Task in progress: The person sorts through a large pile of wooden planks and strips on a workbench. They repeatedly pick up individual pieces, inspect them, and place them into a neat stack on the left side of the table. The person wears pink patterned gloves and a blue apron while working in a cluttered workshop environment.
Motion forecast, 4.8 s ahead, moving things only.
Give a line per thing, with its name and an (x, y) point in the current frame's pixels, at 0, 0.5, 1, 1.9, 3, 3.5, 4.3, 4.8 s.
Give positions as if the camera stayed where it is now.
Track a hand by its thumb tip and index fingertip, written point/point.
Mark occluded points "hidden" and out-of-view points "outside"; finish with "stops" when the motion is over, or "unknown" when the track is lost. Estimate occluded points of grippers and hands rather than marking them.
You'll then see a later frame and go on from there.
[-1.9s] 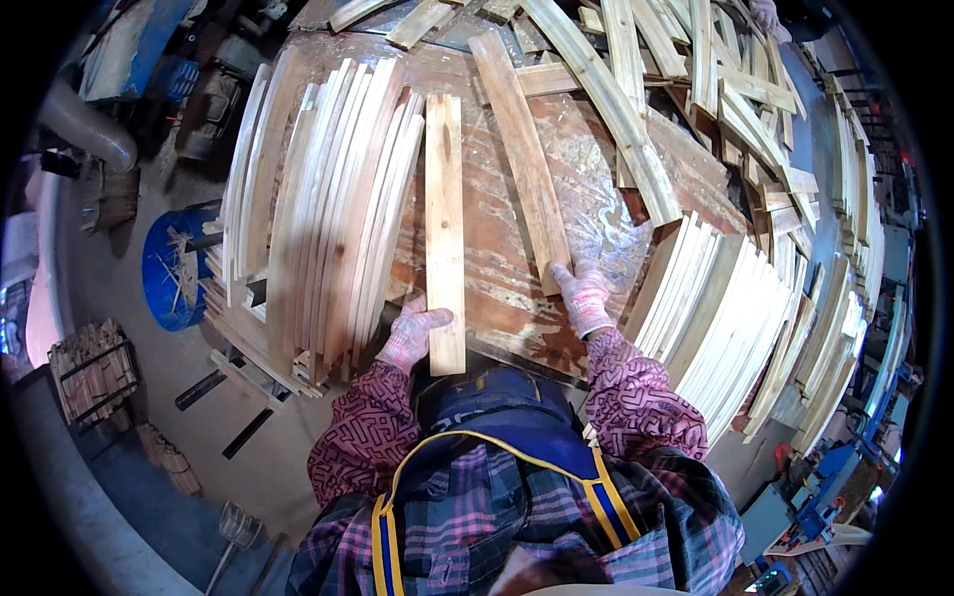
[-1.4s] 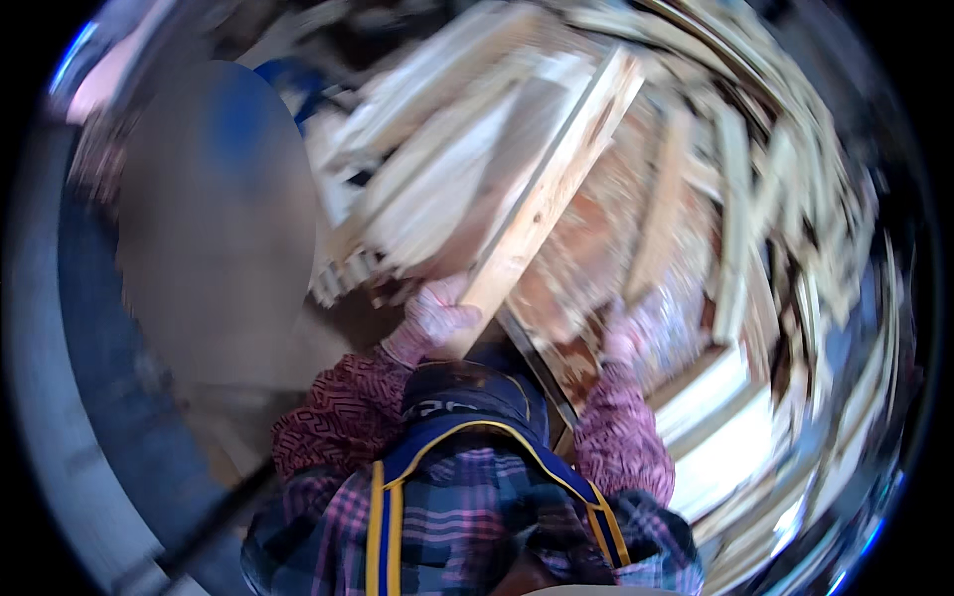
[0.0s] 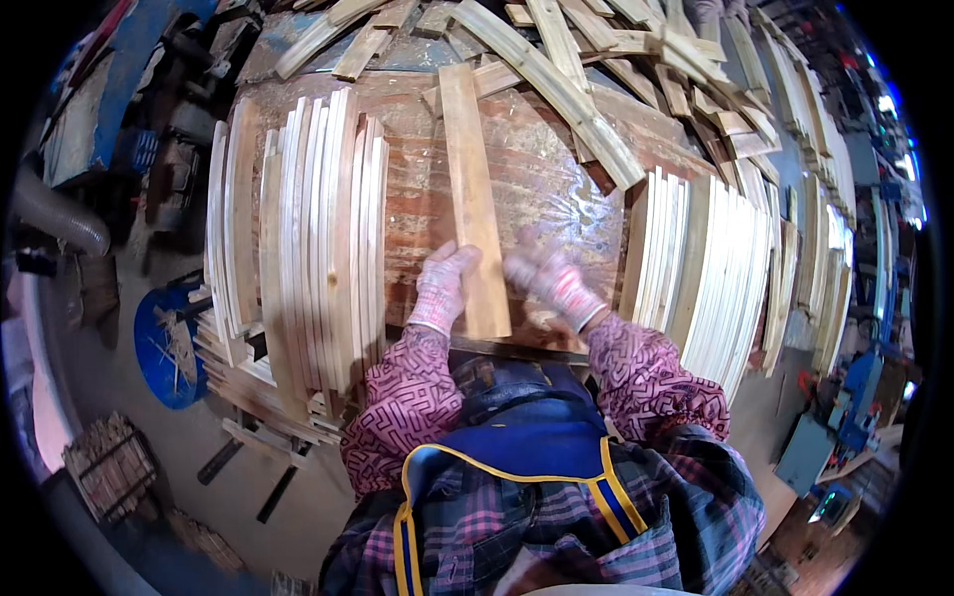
reddish-brown wooden plank: (474, 201) (412, 198) (353, 231) (359, 217) stops
pale greenish knotty plank: (555, 89) (555, 110) (529, 169) (384, 215) stops
wide pale knotty plank: hidden hidden hidden outside (516, 200) (402, 219) (402, 202) (402, 202)
cream wooden plank: hidden hidden hidden hidden (555, 130) (534, 116) (408, 200) (408, 200)
light yellow knotty plank: (566, 67) (566, 67) (566, 67) (566, 67) (566, 67) (566, 67) (579, 62) (501, 152)
light tan wooden plank: hidden hidden hidden hidden hidden hidden (593, 8) (569, 3)
left hand: (465, 254)/(464, 244) (400, 250)/(433, 236) (350, 315)/(327, 274) (391, 279)/(361, 243) (514, 262)/(505, 244) (400, 284)/(380, 271) (462, 220)/(421, 188) (478, 286)/(463, 282)
right hand: (514, 263)/(518, 237) (586, 193)/(576, 168) (536, 246)/(530, 238) (563, 66)/(582, 40) (521, 206)/(525, 183) (552, 215)/(582, 174) (556, 135)/(565, 118) (588, 54)/(607, 44)

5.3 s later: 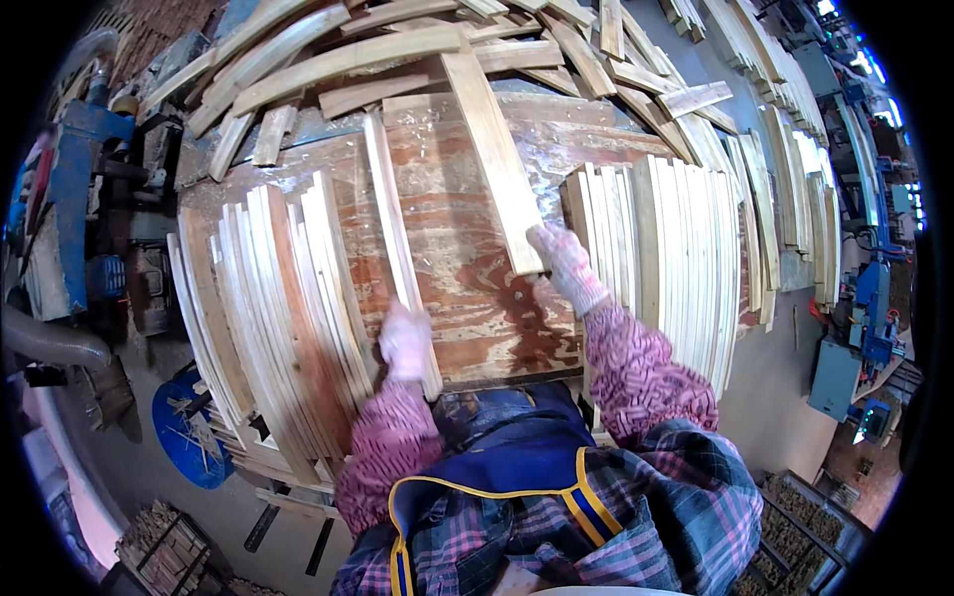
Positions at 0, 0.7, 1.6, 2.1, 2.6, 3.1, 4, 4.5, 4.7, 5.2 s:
light yellow knotty plank: (396, 246) (325, 219) (325, 219) (325, 219) (386, 269) (372, 178) (382, 232) stops
light tan wooden plank: (492, 156) (432, 276) (381, 262) (359, 272) (385, 278) (364, 222) (374, 243) stops
long pale wooden plank: (350, 63) (294, 110) (315, 98) (338, 111) (416, 261) (384, 211) (388, 228) stops
long pale wooden plank: hidden hidden (466, 17) (466, 17) (466, 17) (461, 21) (390, 212) stops
brownish wooden plank: hidden (436, 71) (436, 71) (436, 71) (436, 71) (436, 71) (465, 175) (498, 215) (510, 200) (367, 225)
tan plank with dark edge: hidden hidden hidden hidden hidden hidden (331, 45) (349, 93) (306, 101) (306, 101)
wide whitish wooden plank: hidden hidden hidden hidden hidden hidden hidden (362, 39) (433, 44) (501, 158)
left hand: (426, 315)/(403, 308) (437, 326)/(421, 315) (396, 270)/(376, 259) (393, 365)/(361, 341) (431, 328)/(395, 291) (434, 248)/(391, 225) (442, 218)/(465, 204) (507, 198)/(451, 199) (514, 182)/(445, 174) (398, 311)/(363, 285)
right hand: (530, 267)/(528, 238) (382, 138)/(378, 121) (448, 268)/(444, 257) (429, 149)/(429, 116) (459, 373)/(458, 319) (509, 95)/(516, 79) (512, 183)/(521, 196) (427, 69)/(425, 51) (526, 107)/(513, 124) (537, 287)/(535, 276)

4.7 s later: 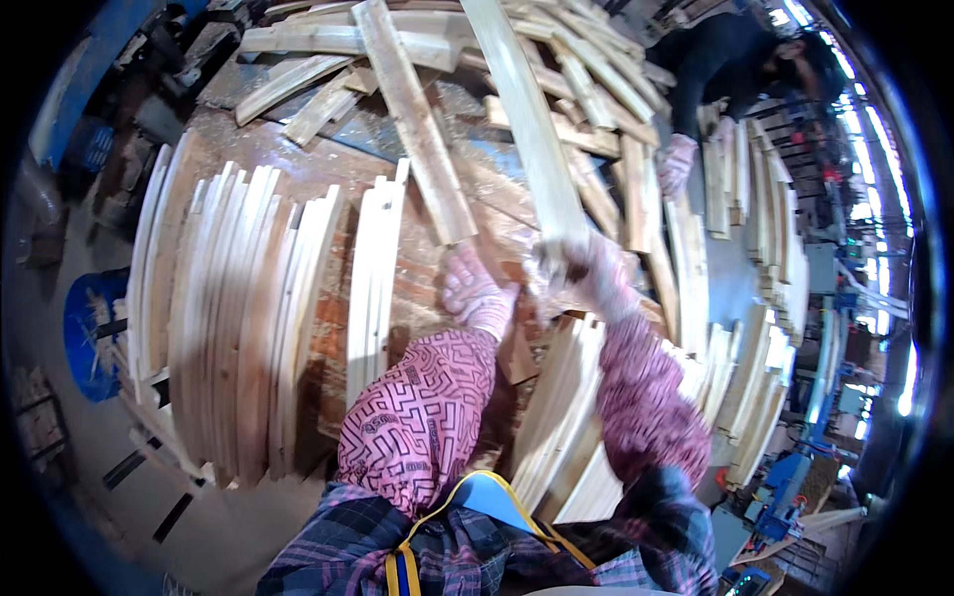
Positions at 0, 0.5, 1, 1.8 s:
brownish wooden plank: (504, 305) (360, 270) (375, 352) (375, 352)
wide whitish wooden plank: (525, 119) (519, 265) (335, 329) (356, 332)
left hand: (515, 289)/(455, 247) (348, 365)/(325, 322) (293, 341)/(288, 322) (355, 360)/(356, 339)
right hand: (573, 234)/(551, 243) (492, 402)/(493, 388) (491, 330)/(498, 279) (391, 438)/(411, 408)

